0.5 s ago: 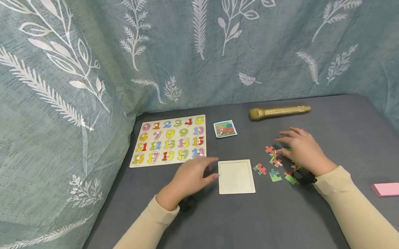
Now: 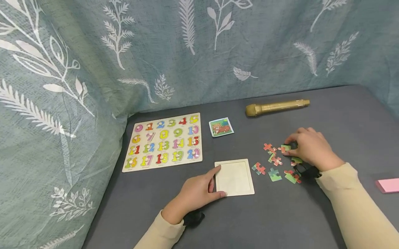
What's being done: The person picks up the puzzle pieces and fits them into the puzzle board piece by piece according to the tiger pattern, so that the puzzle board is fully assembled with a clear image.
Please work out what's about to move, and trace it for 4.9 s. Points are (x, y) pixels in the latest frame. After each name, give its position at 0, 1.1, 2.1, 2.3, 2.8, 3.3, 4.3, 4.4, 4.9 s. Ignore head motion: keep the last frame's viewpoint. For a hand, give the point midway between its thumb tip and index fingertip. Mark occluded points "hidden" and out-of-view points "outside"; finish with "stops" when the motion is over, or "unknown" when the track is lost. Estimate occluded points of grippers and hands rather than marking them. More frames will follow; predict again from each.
green corner puzzle piece with orange tab: (286, 149) (235, 166) (221, 166) stops
half green, half orange corner puzzle piece: hidden (303, 147) (303, 147) (302, 147) (269, 148) (244, 170) (243, 181) stops
right hand: (272, 148) (229, 170) (292, 144) (293, 145) (260, 150) (234, 165) (251, 162) (252, 166) (247, 168)

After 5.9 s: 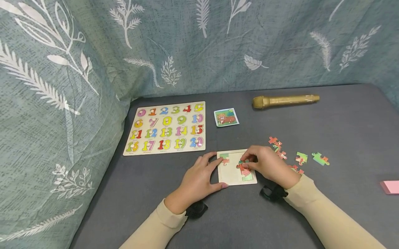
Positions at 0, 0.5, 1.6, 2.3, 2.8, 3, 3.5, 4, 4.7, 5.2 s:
tiger face edge puzzle piece: (281, 154) hidden (258, 145) (233, 164) (224, 167) stops
mostly orange puzzle piece: (275, 142) (275, 142) (275, 142) (275, 142) (275, 142) (275, 142) (275, 142) (272, 142) (243, 154) (235, 164)
right hand: (233, 164) (247, 154) (247, 146) (224, 161) (221, 169) (223, 171) (221, 168) (260, 144) (231, 155) (223, 161)

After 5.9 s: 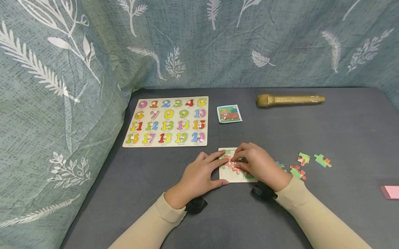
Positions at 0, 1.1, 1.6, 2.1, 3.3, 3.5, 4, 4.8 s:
green corner puzzle piece with tiger paw: (304, 158) (304, 158) (304, 158) (302, 156) (246, 152) (244, 150) (232, 165) (227, 172)
right hand: (225, 162) (226, 165) (225, 164) (287, 151) (234, 148) (233, 148) (226, 161) (220, 172)

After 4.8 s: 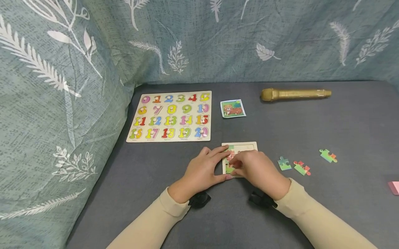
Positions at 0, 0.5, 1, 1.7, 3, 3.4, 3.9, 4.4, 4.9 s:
green and teal corner puzzle piece: (284, 164) (284, 164) (283, 166) (253, 143) (250, 152) stops
right hand: (223, 168) (222, 169) (269, 157) (242, 139) (248, 150) (241, 157) (241, 161) (286, 168) (279, 164)

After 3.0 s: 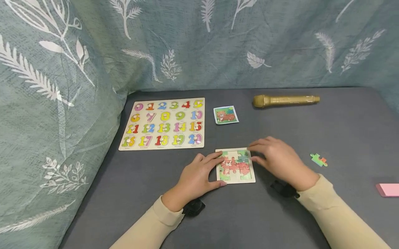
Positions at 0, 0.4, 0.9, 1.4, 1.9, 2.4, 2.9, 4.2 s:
green and orange edge puzzle piece: (295, 171) (295, 171) (295, 171) (293, 172) (288, 170) (235, 154) (234, 149) hidden
right hand: (242, 154) (235, 162) (235, 166) (279, 171) (272, 167) (228, 150) (224, 149) unknown

